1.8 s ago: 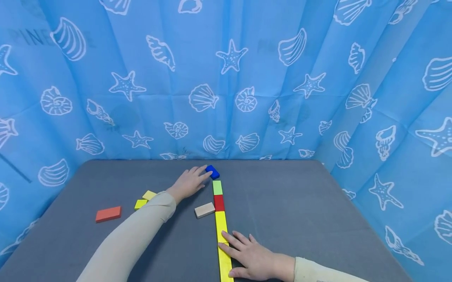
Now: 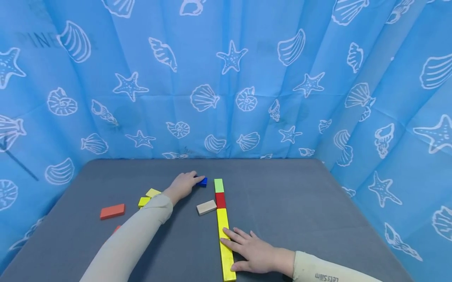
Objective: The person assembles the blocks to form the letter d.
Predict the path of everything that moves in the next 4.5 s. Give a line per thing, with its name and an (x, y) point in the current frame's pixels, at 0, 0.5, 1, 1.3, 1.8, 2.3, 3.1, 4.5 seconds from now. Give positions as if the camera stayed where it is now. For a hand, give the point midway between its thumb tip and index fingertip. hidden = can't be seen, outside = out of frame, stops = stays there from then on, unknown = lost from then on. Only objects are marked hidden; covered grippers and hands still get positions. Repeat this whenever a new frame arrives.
blue block: (202, 182) (193, 187) (185, 202) (186, 210) (189, 215) (190, 214) hidden (187, 215)
left hand: (204, 181) (196, 189) (191, 206) (191, 215) (194, 220) (199, 215) (206, 209) (185, 207)

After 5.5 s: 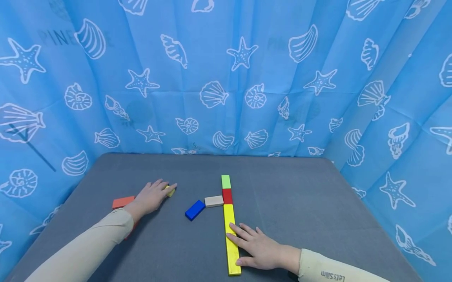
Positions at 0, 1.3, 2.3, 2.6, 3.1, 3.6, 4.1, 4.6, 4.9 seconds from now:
pale yellow rectangular block: (169, 191) (174, 223) (181, 229) stops
coral red block: (128, 223) (128, 223) (128, 223) (128, 223) (128, 223) (128, 223) (129, 224) (130, 225) (138, 235)
left hand: (174, 191) (181, 227) (191, 233) (192, 233) (193, 232) (168, 224) (143, 227) (142, 229) (154, 238)

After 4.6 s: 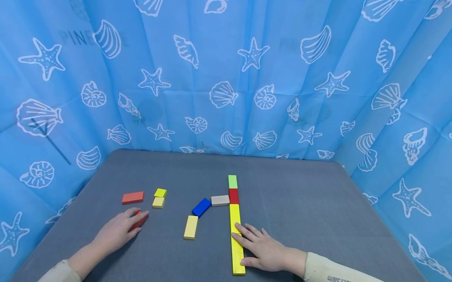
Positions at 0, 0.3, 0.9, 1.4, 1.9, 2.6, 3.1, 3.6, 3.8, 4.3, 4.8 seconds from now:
coral red block: (139, 219) (146, 229) (175, 256) (176, 261) (189, 259) (190, 255) stops
left hand: (150, 225) (161, 234) (191, 264) (183, 266) (195, 265) (197, 263) (198, 259) (198, 254) (186, 237) (154, 204) (143, 200)

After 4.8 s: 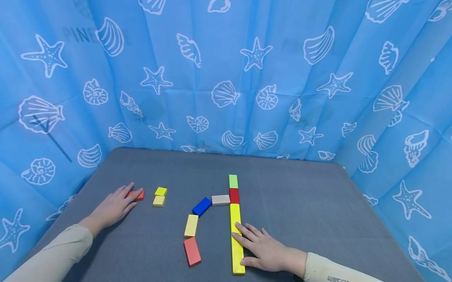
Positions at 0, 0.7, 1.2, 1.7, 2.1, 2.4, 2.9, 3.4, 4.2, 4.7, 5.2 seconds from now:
coral red block: (134, 196) (131, 201) (130, 219) (151, 242) (171, 253) (187, 267) (198, 280) (204, 277) (211, 276) (212, 274) (213, 273)
left hand: (144, 199) (135, 205) (135, 222) (159, 245) (179, 259) (194, 273) outside outside outside unknown

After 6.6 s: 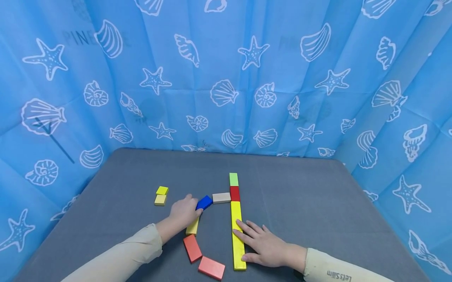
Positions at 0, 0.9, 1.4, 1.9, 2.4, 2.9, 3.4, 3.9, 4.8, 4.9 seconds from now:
left hand: (205, 208) (198, 217) (199, 215) (200, 231) (194, 264) (192, 260) (197, 261) outside outside outside

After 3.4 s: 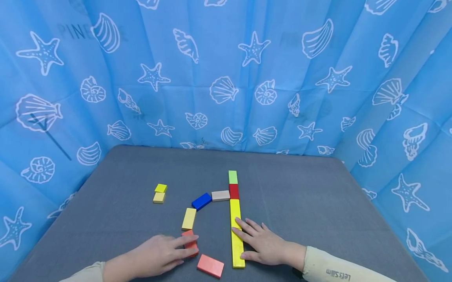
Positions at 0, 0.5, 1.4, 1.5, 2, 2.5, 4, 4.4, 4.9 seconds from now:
small pale yellow square block: (159, 197) (159, 197) (159, 197) (159, 197) (159, 197) (159, 197) (173, 217) (196, 237) (224, 258)
left hand: (196, 260) outside (202, 281) (202, 281) (185, 237) (163, 205) (181, 221) (205, 243) (232, 263)

